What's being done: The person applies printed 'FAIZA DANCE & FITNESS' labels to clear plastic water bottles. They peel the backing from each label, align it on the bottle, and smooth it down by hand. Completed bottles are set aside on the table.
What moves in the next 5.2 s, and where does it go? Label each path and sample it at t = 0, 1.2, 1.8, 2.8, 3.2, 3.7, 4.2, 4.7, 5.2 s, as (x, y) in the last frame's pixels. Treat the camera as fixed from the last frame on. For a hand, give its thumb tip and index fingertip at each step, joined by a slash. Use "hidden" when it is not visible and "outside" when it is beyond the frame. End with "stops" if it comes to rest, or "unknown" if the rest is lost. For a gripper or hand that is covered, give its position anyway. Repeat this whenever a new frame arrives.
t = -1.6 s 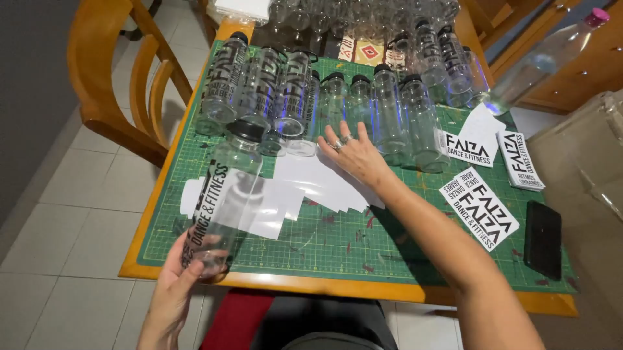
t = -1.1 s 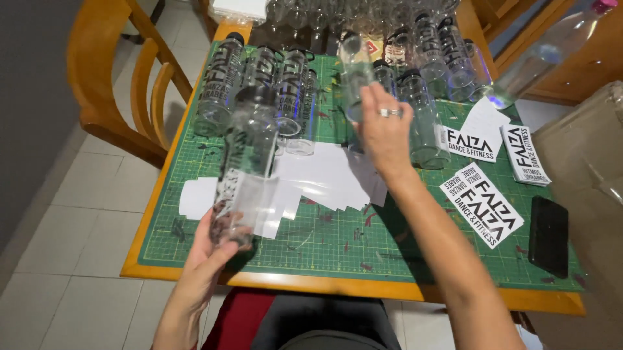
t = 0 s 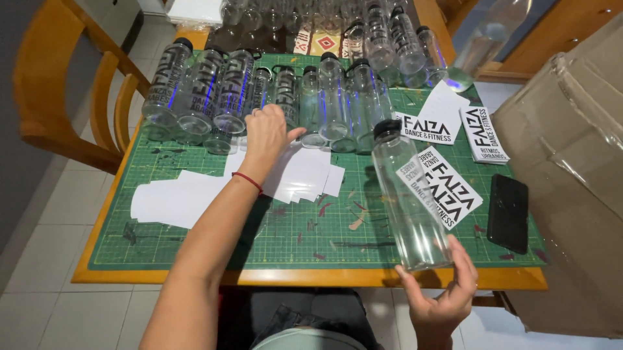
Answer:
clear bottle with black cap: (410, 196) (325, 211) hidden hidden hidden hidden hidden (323, 215) (323, 215)
left hand: (305, 131)/(266, 117) (292, 233)/(311, 195) (241, 147)/(260, 131) (233, 138)/(252, 123) (229, 132)/(249, 119) (231, 133)/(248, 120) (238, 143)/(255, 125) (226, 143)/(256, 123) (280, 212)/(283, 188)
right hand: (398, 267)/(458, 250) (332, 187)/(330, 170) (266, 68)/(267, 72) (268, 77)/(264, 76) (266, 71)/(265, 78) (249, 76)/(261, 72) (253, 67)/(259, 70) (286, 37)/(290, 43) (408, 127)/(406, 115)

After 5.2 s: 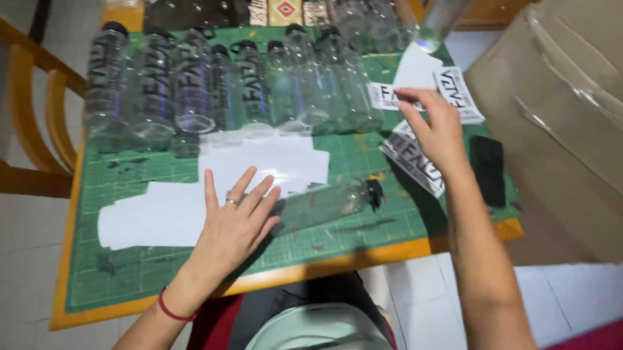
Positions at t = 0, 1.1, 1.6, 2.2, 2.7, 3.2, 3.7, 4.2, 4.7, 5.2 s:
clear bottle with black cap: (323, 206) (338, 207) (316, 223) stops
FAIZA Dance & Fitness label: (414, 163) (410, 226) (403, 218) (352, 203) (363, 201) (359, 191) (358, 184) (362, 193) (367, 194) (375, 188)
left hand: (280, 217)/(279, 190) (347, 243)/(351, 215) (363, 253)/(367, 214) (327, 218)/(328, 201) (335, 243)/(341, 211) (338, 247)/(343, 208) (336, 240)/(347, 200) (340, 254)/(351, 211) (349, 255)/(358, 211) (352, 240)/(364, 199)
right hand: (401, 106)/(397, 93) (415, 265)/(422, 232) (437, 238)/(428, 228) (341, 235)/(340, 217) (349, 227)/(354, 219) (352, 218)/(353, 212) (353, 204)/(352, 198) (358, 213)/(355, 210) (366, 214)/(363, 210) (372, 205)/(370, 200)

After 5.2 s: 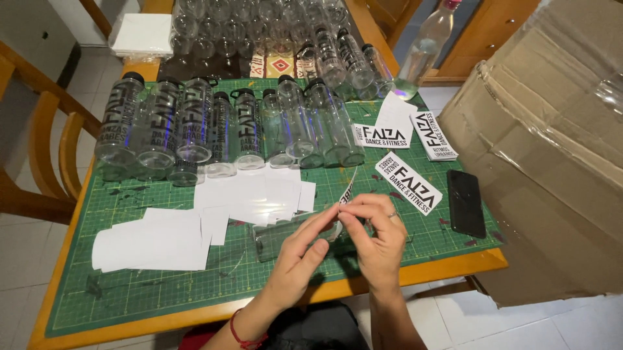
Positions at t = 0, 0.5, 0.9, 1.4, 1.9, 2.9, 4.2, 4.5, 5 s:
FAIZA Dance & Fitness label: (346, 197) (349, 201) (333, 208) (351, 201) (387, 203) (326, 247) (314, 235) (312, 232) (309, 231)
white label backing sheet: hidden hidden hidden (286, 212) (157, 242) stops
left hand: (325, 243)/(338, 209) (328, 244)/(341, 212) (323, 228)/(326, 219) (242, 220)/(243, 215) (108, 246)/(111, 245) (281, 252)/(290, 237) (267, 232)/(262, 235) stops
right hand: (344, 213)/(342, 209) (348, 213)/(348, 209) (334, 226)/(331, 222) (381, 202)/(369, 186) (411, 210)/(398, 189) (358, 238)/(372, 211) (351, 218)/(357, 221) (347, 214)/(353, 217) (346, 213)/(350, 216)

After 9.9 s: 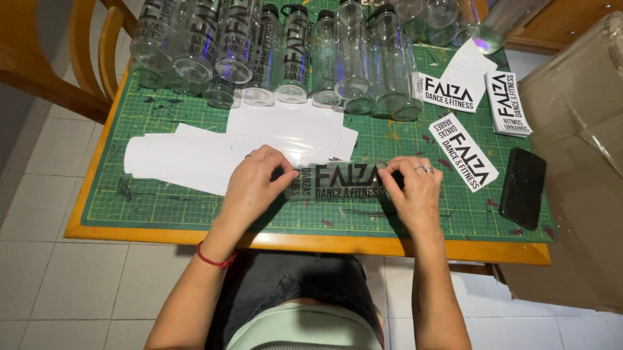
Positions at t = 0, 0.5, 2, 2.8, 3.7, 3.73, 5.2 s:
left hand: (293, 175)/(288, 177) (292, 175)/(287, 176) (289, 205)/(287, 162) (288, 204)/(287, 162) (285, 204)/(287, 165) (285, 204)/(286, 165) (285, 199)/(296, 163)
right hand: (381, 171)/(389, 176) (380, 170)/(389, 175) (291, 209)/(304, 177) (355, 198)/(370, 171) (290, 203)/(303, 169) (296, 202)/(308, 168) (340, 191)/(360, 160)

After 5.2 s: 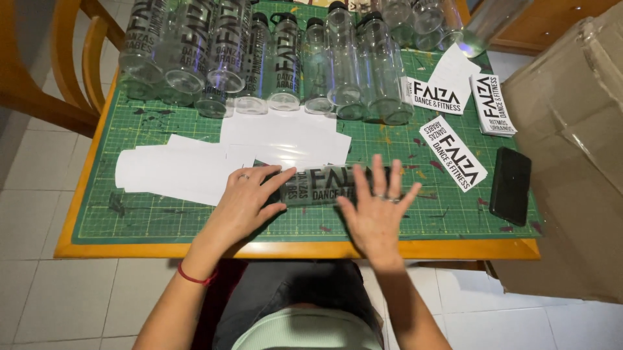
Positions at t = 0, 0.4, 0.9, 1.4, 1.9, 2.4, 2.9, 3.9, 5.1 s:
clear bottle with black cap: (334, 186) (331, 185) (335, 183) (334, 184) (332, 185) (329, 192) (290, 118) (276, 42) (264, 37)
FAIZA Dance & Fitness label: (329, 185) (329, 185) (331, 186) (334, 185) (333, 184) (329, 192) (279, 126) (273, 39) (259, 37)
left hand: (283, 206)/(294, 169) (292, 188)/(292, 174) (328, 180)/(328, 162) (320, 216)/(327, 164) (306, 205)/(305, 167) (290, 220)/(297, 171) (263, 184)/(234, 132) (279, 146)/(264, 110) (274, 147)/(274, 122)
right hand: (338, 196)/(356, 164) (348, 174)/(349, 152) (330, 179)/(331, 162) (343, 209)/(334, 162) (357, 205)/(355, 163) (366, 213)/(358, 167) (346, 165)/(362, 130) (273, 63)/(307, 47) (255, 162)/(249, 161)

